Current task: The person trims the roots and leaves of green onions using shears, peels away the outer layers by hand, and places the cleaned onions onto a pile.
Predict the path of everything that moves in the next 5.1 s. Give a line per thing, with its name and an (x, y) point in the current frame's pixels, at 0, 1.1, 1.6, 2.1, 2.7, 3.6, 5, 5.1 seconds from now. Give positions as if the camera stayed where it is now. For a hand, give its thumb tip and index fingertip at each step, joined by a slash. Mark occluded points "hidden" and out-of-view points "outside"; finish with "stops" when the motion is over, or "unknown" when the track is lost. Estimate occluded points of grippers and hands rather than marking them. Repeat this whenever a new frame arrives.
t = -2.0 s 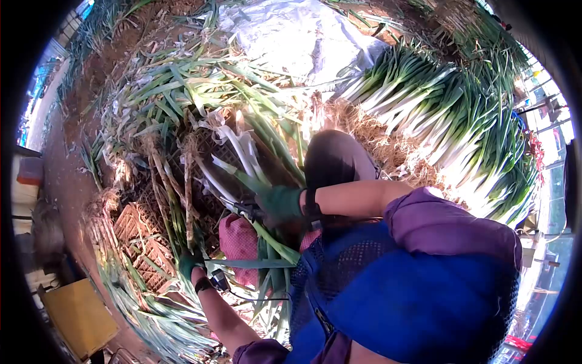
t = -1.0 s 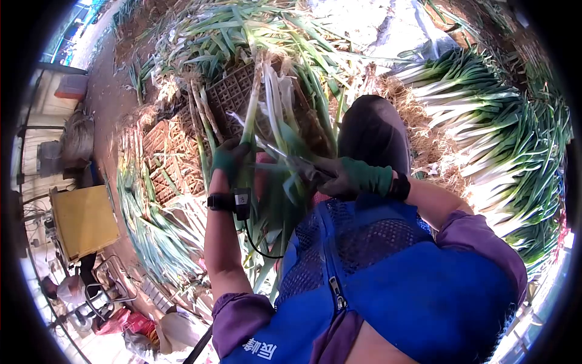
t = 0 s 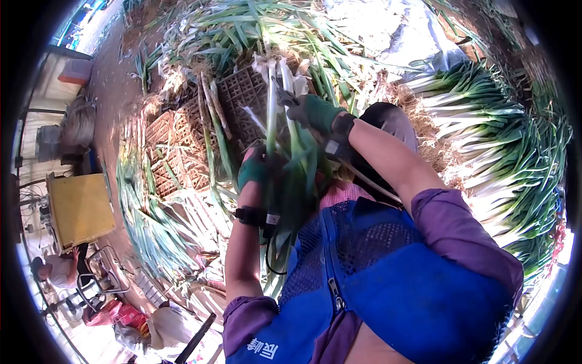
metal shears: (285, 96) (287, 129) (297, 139) (298, 161) (263, 108) (264, 102) (293, 166) (296, 161)
bunch of green onions: (284, 146) (283, 140) (281, 134) (281, 142) (273, 143) stops
left hand: (277, 155)/(270, 150) (220, 161)/(214, 157) (261, 157)/(262, 145) (254, 147)/(259, 143) (267, 154)/(275, 149) (279, 157)/(280, 158) (265, 146)/(264, 141) (261, 145)/(264, 143)
right hand: (292, 115)/(300, 118) (301, 149)/(307, 139) (310, 161)/(312, 159) (315, 186)/(319, 180) (283, 132)/(274, 130) (277, 122)/(269, 120) (313, 187)/(313, 179) (315, 186)/(316, 179)

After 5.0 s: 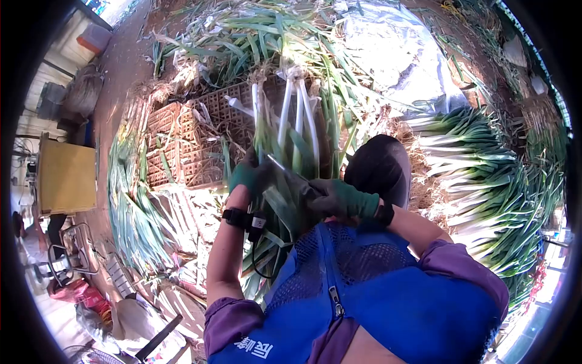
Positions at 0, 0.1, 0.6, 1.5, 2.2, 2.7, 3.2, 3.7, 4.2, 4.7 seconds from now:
metal shears: (296, 179) (299, 175) (284, 160) (310, 101) hidden hidden hidden hidden hidden hidden
bunch of green onions: (280, 150) (281, 151) (276, 150) (277, 142) (263, 150) (273, 128) (276, 126) (301, 151) (286, 164) (200, 155)
left hand: (271, 155)/(270, 151) (268, 154)/(270, 152) (271, 158)/(264, 150) (268, 134)/(252, 134) (234, 124)/(234, 128) (256, 129)/(258, 131) (265, 152)/(269, 141) (287, 182)/(290, 169) (287, 169)/(277, 125) (208, 147)/(209, 130)
right hand: (312, 202)/(312, 194) (314, 201)/(314, 195) (296, 179)/(303, 173) (308, 115)/(319, 114) (306, 130)/(305, 129) (302, 103)/(297, 109) (305, 111)/(292, 102) (314, 124)/(295, 127) (295, 154)/(280, 133) (323, 117)/(309, 114)

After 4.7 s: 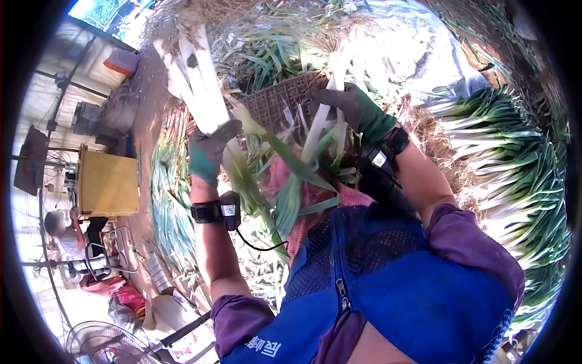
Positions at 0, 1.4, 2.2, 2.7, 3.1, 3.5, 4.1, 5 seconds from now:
bunch of green onions: (223, 132) (259, 120) (282, 123) (299, 107) (293, 102) (281, 103) (133, 142) (130, 158)
peeled onion skins and leaves: hidden hidden hidden (331, 56) (372, 8) (369, 22) (203, 162) (198, 174)
left hand: (230, 128)/(230, 116) (256, 131)/(274, 108) (280, 154)/(295, 133) (303, 117)/(309, 102) (309, 110)/(308, 104) (292, 108)/(297, 103) (65, 131)/(79, 93) (73, 122)/(73, 119)
right hand: (316, 95)/(308, 96) (253, 107)/(247, 105) outside (337, 48)/(316, 28) outside outside (213, 180)/(203, 160) (198, 165)/(184, 151)

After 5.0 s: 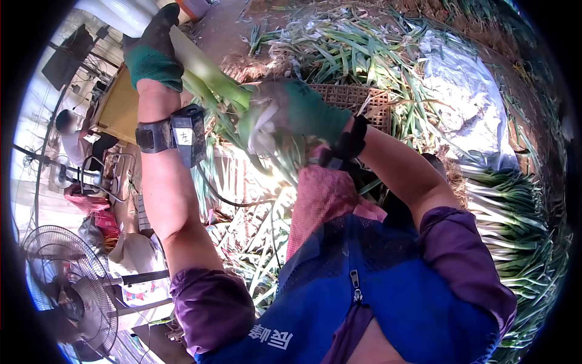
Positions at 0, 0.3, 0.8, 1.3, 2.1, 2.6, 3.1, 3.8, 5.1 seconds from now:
bunch of green onions: (205, 77) (213, 94) (239, 76) (231, 78) (179, 114) (191, 98) (190, 107) (199, 86) (200, 131)
peeled onion skins and leaves: (262, 126) (335, 115) (257, 150) (295, 175) (372, 139) (283, 150) (392, 90) hidden hidden
left hand: (168, 11)/(166, 11) (162, 21)/(152, 27) (230, 3)/(218, 3) outside (101, 68)/(119, 47) (97, 47)/(112, 43) (163, 54)/(148, 55) (144, 18)/(133, 30) (148, 93)/(176, 62)
right hand: (266, 118)/(258, 99) (346, 97)/(340, 81) (266, 129)/(246, 98) (298, 177)/(284, 162) (390, 128)/(384, 118) (274, 141)/(273, 125) (387, 63)/(373, 49) (310, 150)/(307, 144) (275, 47)/(273, 52)

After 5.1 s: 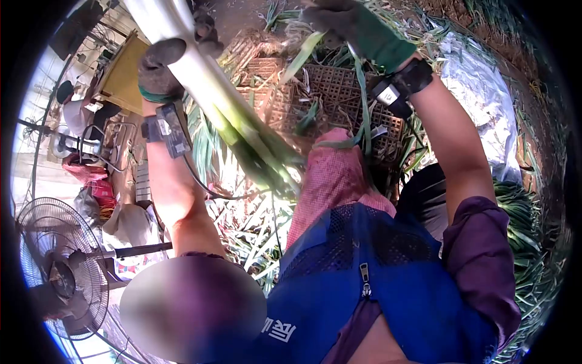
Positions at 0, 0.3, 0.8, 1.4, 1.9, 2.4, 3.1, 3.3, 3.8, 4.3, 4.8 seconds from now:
bunch of green onions: (216, 98) (198, 92) (220, 65) (193, 76) (199, 77) (192, 89) (207, 84) (208, 78) (193, 92) (192, 98) (168, 103)
left hand: (161, 50)/(198, 20) (123, 23)/(136, 8) outside (116, 21)/(119, 10) (129, 42)/(132, 17) (126, 31)/(130, 23) (145, 20)/(155, 11) (149, 39)/(150, 20) (123, 46)/(129, 30) (122, 48)/(125, 47) (112, 51)/(115, 44)
right hand: (309, 19)/(305, 24) (372, 110)/(371, 93) (260, 149)/(254, 126) (299, 112)/(305, 94) (331, 103)/(325, 103) (352, 101)/(350, 97) (294, 110)/(286, 92) (308, 103)/(297, 87) (273, 124)/(277, 113) (314, 138)/(316, 131) outside

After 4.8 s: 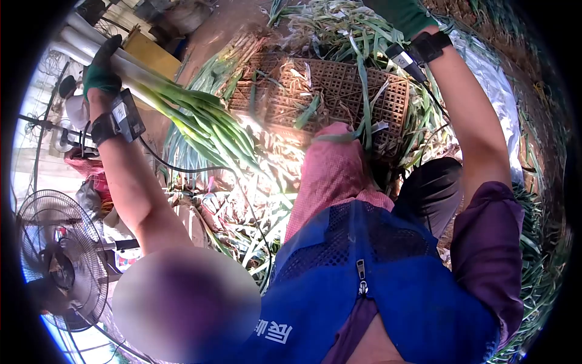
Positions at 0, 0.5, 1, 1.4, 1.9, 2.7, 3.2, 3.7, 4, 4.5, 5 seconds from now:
bunch of green onions: (168, 96) (193, 75) (189, 87) (200, 86) (209, 87) (419, 133) (560, 234) (489, 319) (482, 316) (489, 300) hidden
left hand: (114, 45)/(117, 39) (110, 2)/outside (130, 5)/outside (143, 10)/(155, 3) (168, 20)/(172, 12) (429, 134)/(435, 126) (438, 101)/(435, 85) (401, 173)/(400, 171) (397, 184)/(396, 182) (387, 185)/(390, 181) (413, 155)/(412, 157)
right hand: outside (277, 134)/(273, 122) (268, 140)/(271, 119) (281, 130)/(277, 125) (339, 107)/(336, 99) (439, 106)/(440, 101) unknown

